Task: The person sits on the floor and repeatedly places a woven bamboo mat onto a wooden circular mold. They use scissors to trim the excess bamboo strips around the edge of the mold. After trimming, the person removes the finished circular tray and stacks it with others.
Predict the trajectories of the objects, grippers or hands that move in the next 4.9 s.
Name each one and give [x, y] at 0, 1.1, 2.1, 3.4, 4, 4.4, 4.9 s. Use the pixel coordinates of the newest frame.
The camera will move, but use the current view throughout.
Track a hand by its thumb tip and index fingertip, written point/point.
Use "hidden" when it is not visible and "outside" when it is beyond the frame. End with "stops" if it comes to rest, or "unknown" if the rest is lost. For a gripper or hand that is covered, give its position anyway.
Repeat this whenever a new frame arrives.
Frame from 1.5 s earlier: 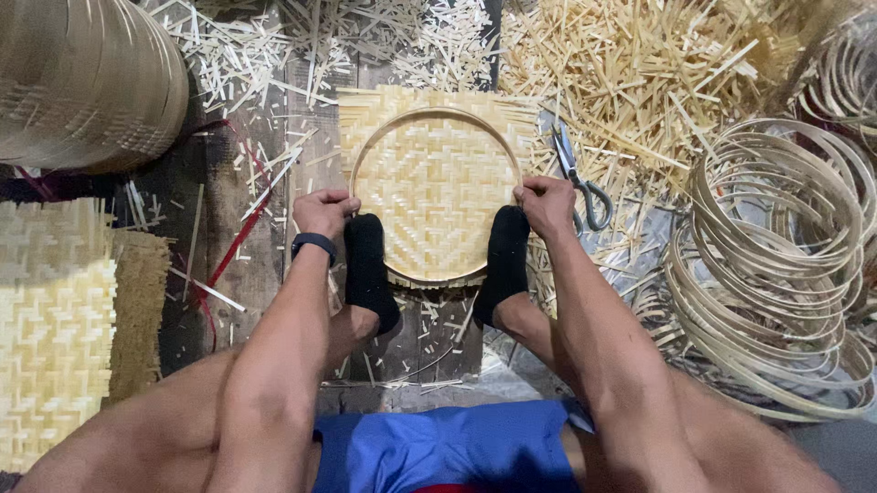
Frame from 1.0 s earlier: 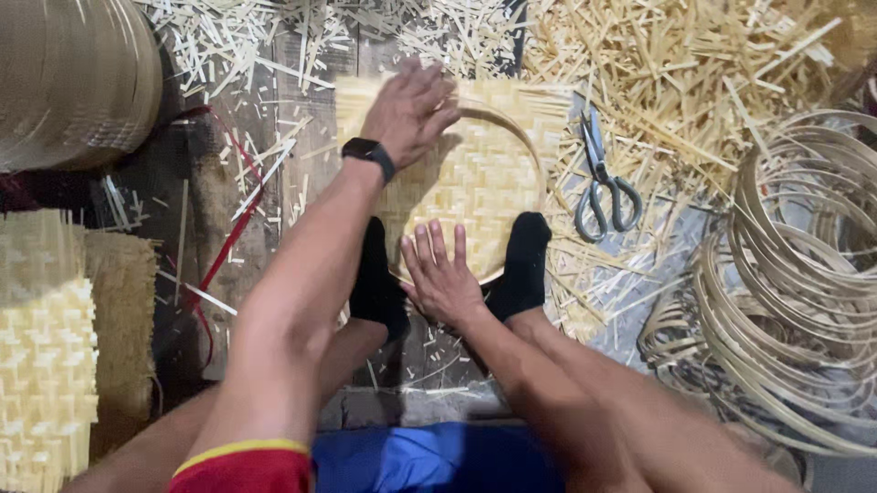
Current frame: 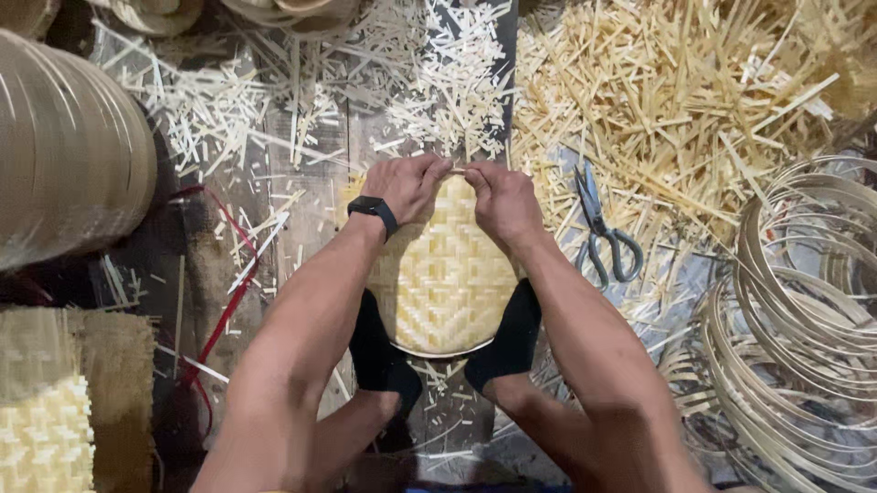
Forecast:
woven bamboo mat tray: [443, 263] [429, 265] [417, 218] [438, 255] stops
bamboo hoop: [443, 263] [429, 262] [417, 221] hidden hidden hidden hidden
large metal scissors: [599, 229] [599, 229] [599, 229] [599, 229] [587, 239] [595, 270] [558, 250]
left hand: [446, 162]/[439, 170] [347, 177]/[339, 166] [287, 212]/[289, 225] [369, 237]/[334, 228] [493, 266]/[462, 220] [485, 270]/[466, 220] [484, 294]/[487, 242]
right hand: [468, 172]/[467, 165] [361, 162]/[380, 171] [625, 236]/[646, 214] [553, 242]/[543, 239] [579, 279]/[606, 257] [575, 289]/[596, 283] [554, 272]/[577, 265]

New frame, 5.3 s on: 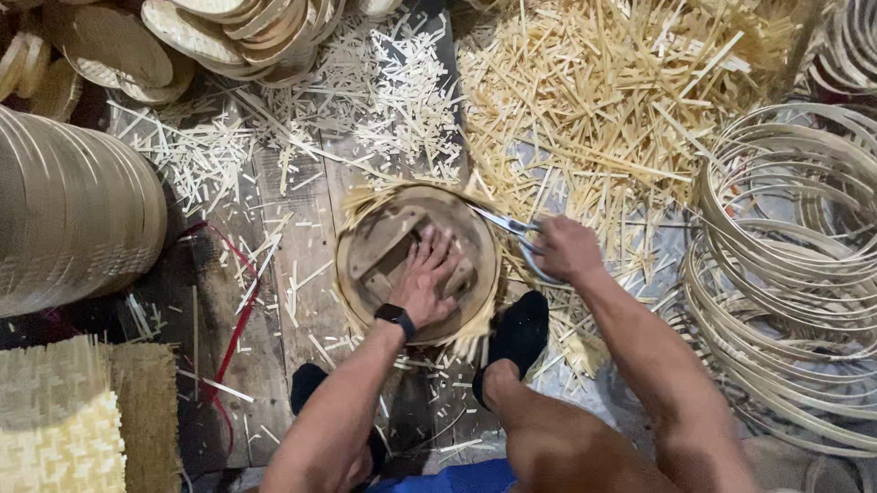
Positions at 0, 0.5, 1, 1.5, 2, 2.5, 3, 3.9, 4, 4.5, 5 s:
woven bamboo mat tray: [417, 263] [418, 270] [418, 271] [418, 269] [418, 269] [413, 270] [411, 266] [411, 272] [411, 272] [407, 272] [398, 270]
round wooden mold: [417, 263] [419, 270] [418, 271] [419, 269] [418, 269] [413, 270] [411, 266] [411, 271] [411, 271] [407, 272] [398, 269]
large metal scissors: [521, 231] [523, 231] [518, 226] [522, 229] [522, 229] [516, 230] [516, 228] [503, 248] [508, 246] [501, 229] [492, 223]
left hand: [452, 302]/[462, 251] [447, 309]/[454, 253] [469, 297]/[433, 246] [455, 315]/[439, 254] [430, 328]/[441, 268] [434, 308]/[432, 252] [461, 288]/[432, 227] [456, 311]/[449, 244] [456, 312]/[449, 244] [438, 318]/[451, 252] [428, 322]/[438, 261]
right hand: [531, 245]/[540, 227] [539, 251]/[547, 235] [535, 246]/[547, 233] [539, 249]/[547, 230] [534, 250]/[547, 231] [533, 253]/[548, 233] [525, 256]/[545, 238] [514, 271]/[536, 255] [525, 264]/[541, 255] [519, 244]/[536, 240] [510, 237]/[528, 232]

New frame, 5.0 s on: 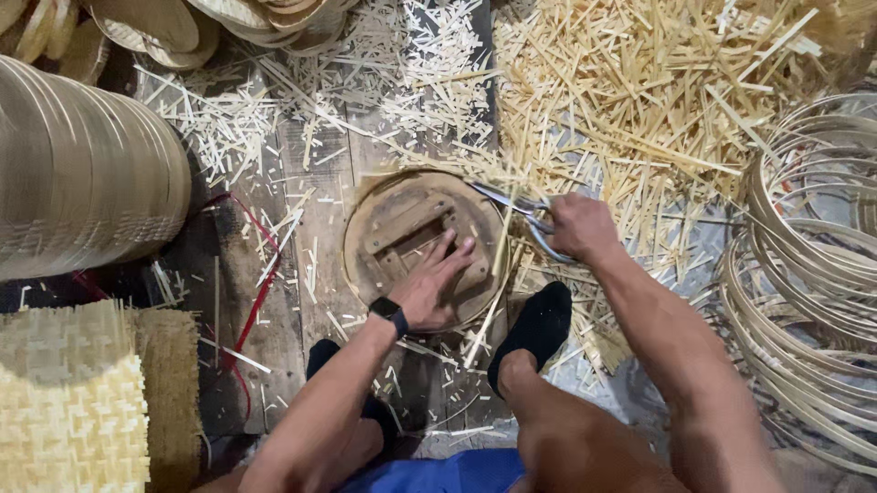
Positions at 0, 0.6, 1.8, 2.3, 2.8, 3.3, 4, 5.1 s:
large metal scissors: [528, 210] [522, 206] [534, 213] [543, 215] [541, 214] [539, 215] [603, 200] [544, 234]
left hand: [453, 306]/[467, 245] [484, 276]/[444, 232] [454, 321]/[465, 263] [475, 268]/[434, 214] [480, 287]/[451, 216] [471, 303]/[464, 228] [458, 310]/[470, 240] [468, 304]/[472, 241]
right hand: [543, 222]/[562, 218] [545, 219]/[557, 216] [551, 225]/[570, 215] [550, 235]/[580, 220] [550, 237]/[573, 215] [551, 229]/[573, 231] [591, 227]/[612, 233] [536, 246]/[550, 247]

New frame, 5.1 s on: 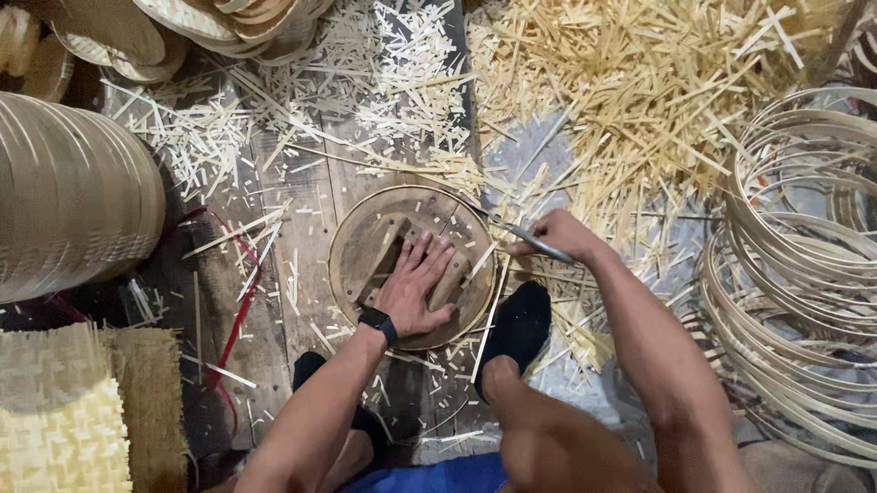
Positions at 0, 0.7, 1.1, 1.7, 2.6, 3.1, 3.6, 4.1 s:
woven bamboo mat tray: [414, 267] [413, 271] [410, 265] [406, 268] [404, 225] [410, 221] [399, 229] [394, 184]
round wooden mold: [414, 267] [416, 273] [414, 267] [406, 268] [404, 225] [410, 221] [404, 212] [478, 266]
large metal scissors: [523, 236] [555, 199] stops
left hand: [449, 310]/[451, 247] [460, 193]/[453, 188] [468, 200]/[450, 191] [352, 214]/[339, 213] [339, 273]/[330, 267] [386, 298]/[381, 300] [338, 241]/[325, 236] [333, 219]/[322, 194]
right hand: [516, 247]/[531, 247] [508, 258]/[520, 244] [487, 259]/[492, 258] [482, 281]/[486, 272] [483, 244]/[490, 229] [480, 259]/[486, 257] [399, 215]/[415, 192] [554, 275]/[495, 231]

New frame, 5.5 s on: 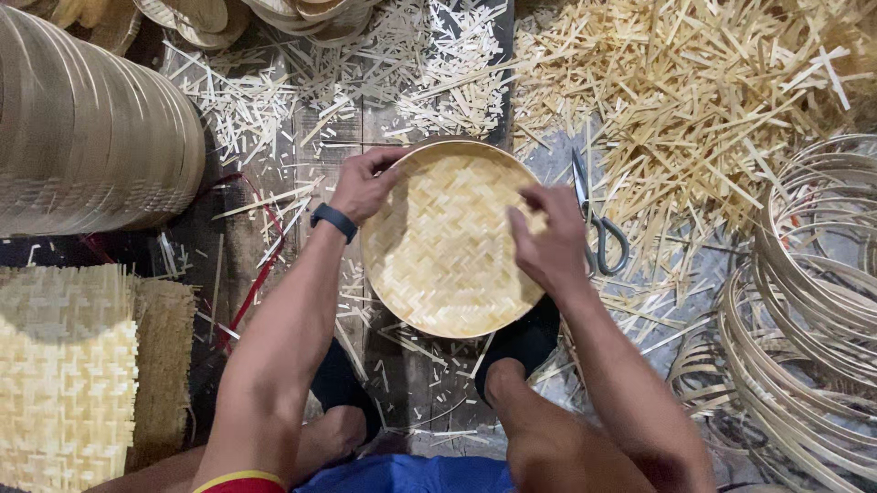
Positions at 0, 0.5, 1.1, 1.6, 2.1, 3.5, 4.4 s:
woven bamboo mat tray: [458, 240] [471, 248] [472, 255] [473, 255] [467, 251] outside outside
bamboo hoop: [458, 240] [471, 248] [472, 255] [473, 255] [467, 251] hidden hidden
left hand: [406, 169]/[409, 153] [413, 172]/[412, 150] [415, 178]/[417, 155] [414, 176]/[413, 156] [422, 176]/[421, 156] outside outside
right hand: [515, 211]/[522, 195] [431, 156]/[441, 148] [425, 157]/[438, 148] [430, 163]/[444, 155] [494, 138]/[504, 147] [551, 265]/[553, 267] [556, 259]/[558, 260]

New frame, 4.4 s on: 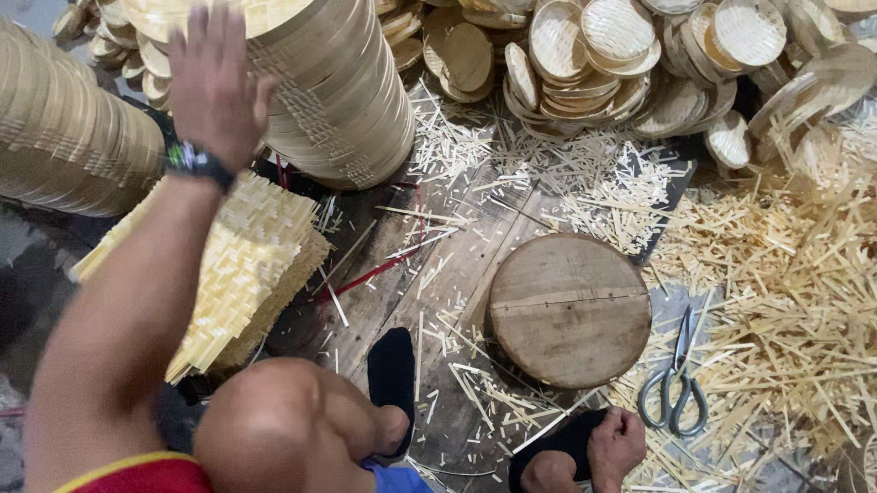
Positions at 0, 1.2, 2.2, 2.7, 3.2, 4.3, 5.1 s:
square woven bamboo mat: [219, 267] [569, 335] [585, 340] [567, 329] [553, 334] [614, 343] [614, 343]
bamboo hoop: hidden hidden hidden hidden hidden [723, 379] [686, 377]
left hand: [274, 78]/[232, 9] [503, 398]/[533, 374] [506, 331]/[507, 322] [494, 311]/[485, 303] [498, 308]/[478, 303] [663, 244]/[679, 238] [637, 319]/[659, 329]
right hand: [616, 409]/[615, 412] [648, 401]/[635, 400] [539, 373]/[566, 342] [539, 376]/[567, 342] [626, 403]/[671, 387] outside [750, 389]/[736, 390]

